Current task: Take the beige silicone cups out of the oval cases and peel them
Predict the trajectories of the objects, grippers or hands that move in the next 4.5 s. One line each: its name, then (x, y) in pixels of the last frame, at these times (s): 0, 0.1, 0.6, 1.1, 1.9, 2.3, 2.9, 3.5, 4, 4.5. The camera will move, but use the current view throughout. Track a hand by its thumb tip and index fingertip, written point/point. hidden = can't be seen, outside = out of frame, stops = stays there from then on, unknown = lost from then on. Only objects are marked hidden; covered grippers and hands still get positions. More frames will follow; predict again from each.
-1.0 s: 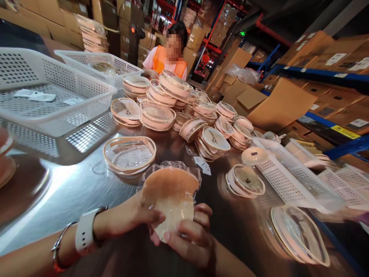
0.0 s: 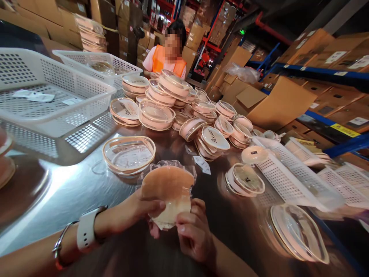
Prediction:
beige silicone cup in clear film: (167, 194) (167, 194) (173, 187) (158, 169) (161, 165) stops
beige silicone cup with black label: hidden hidden (166, 171) (176, 181) (170, 186) (169, 225) (169, 234) (167, 248) (162, 252) (153, 253)
left hand: (171, 203)/(169, 219) (171, 204)/(170, 217) (170, 201)/(177, 189) (158, 183)/(156, 187) (159, 174)/(167, 186) (171, 209)/(171, 213) (172, 205)/(171, 209) (171, 211)/(170, 208) (171, 215)/(159, 218) (169, 210)/(155, 211)
right hand: (181, 226)/(178, 233) (181, 226)/(177, 234) (170, 206)/(163, 204) (174, 191)/(175, 179) (178, 200)/(174, 192) (177, 200)/(179, 194) (177, 199)/(177, 203) (179, 221)/(173, 222) (172, 230)/(167, 232) unknown

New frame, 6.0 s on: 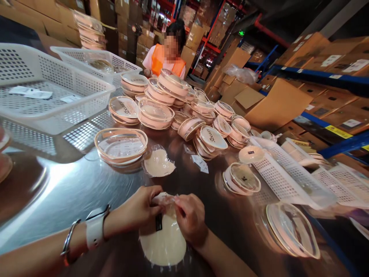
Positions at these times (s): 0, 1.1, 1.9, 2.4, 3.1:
beige silicone cup with black label: (163, 235) (164, 216) (157, 234) (157, 245) (159, 244)
left hand: (161, 207)/(159, 206) (160, 177)/(156, 179) (148, 210)/(150, 204) (148, 218)/(147, 218) (163, 209)/(154, 207)
right hand: (177, 202)/(174, 200) (175, 190)/(177, 198) (169, 202)/(166, 198) (164, 209)/(162, 214) (171, 204)/(169, 207)

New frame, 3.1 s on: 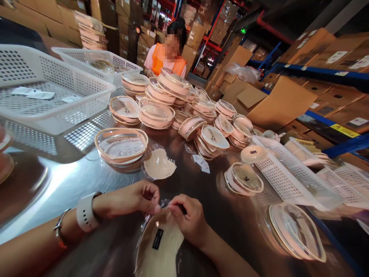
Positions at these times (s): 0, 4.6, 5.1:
beige silicone cup in clear film: (159, 164) (159, 164) (168, 178)
beige silicone cup with black label: (159, 245) hidden (176, 196)
left hand: (163, 209)/(155, 207) (161, 184)/(164, 185) (159, 175)/(159, 177)

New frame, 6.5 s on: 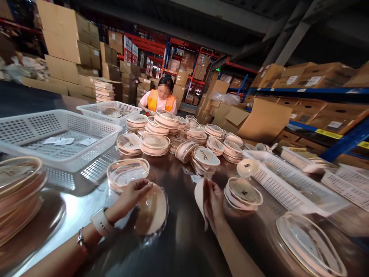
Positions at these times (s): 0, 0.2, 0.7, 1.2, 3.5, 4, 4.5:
beige silicone cup in clear film: (152, 210) (144, 239) (160, 195) (166, 193) hidden hidden hidden
beige silicone cup with black label: hidden (190, 236) (189, 242) (158, 255) hidden hidden (137, 260)
left hand: (155, 184)/(153, 191) (162, 203)/(159, 210) (152, 187)/(150, 189) (167, 218)/(169, 218) unknown

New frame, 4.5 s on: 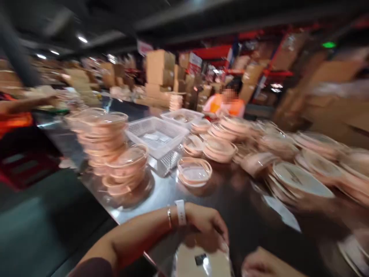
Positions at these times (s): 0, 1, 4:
beige silicone cup with black label: (202, 262) outside hidden
left hand: (224, 250)/(223, 252) outside unknown

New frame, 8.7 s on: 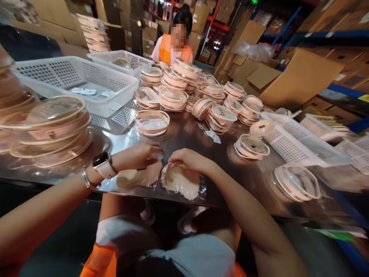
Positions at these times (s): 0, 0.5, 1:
beige silicone cup in clear film: (182, 181) (180, 218) (169, 243)
beige silicone cup with black label: (138, 176) (144, 168) (144, 168)
left hand: (158, 159)/(165, 157) (161, 188)/(163, 184) (162, 216)/(166, 214)
right hand: (172, 165)/(168, 167) (175, 187)/(168, 185) (166, 212)/(157, 213)

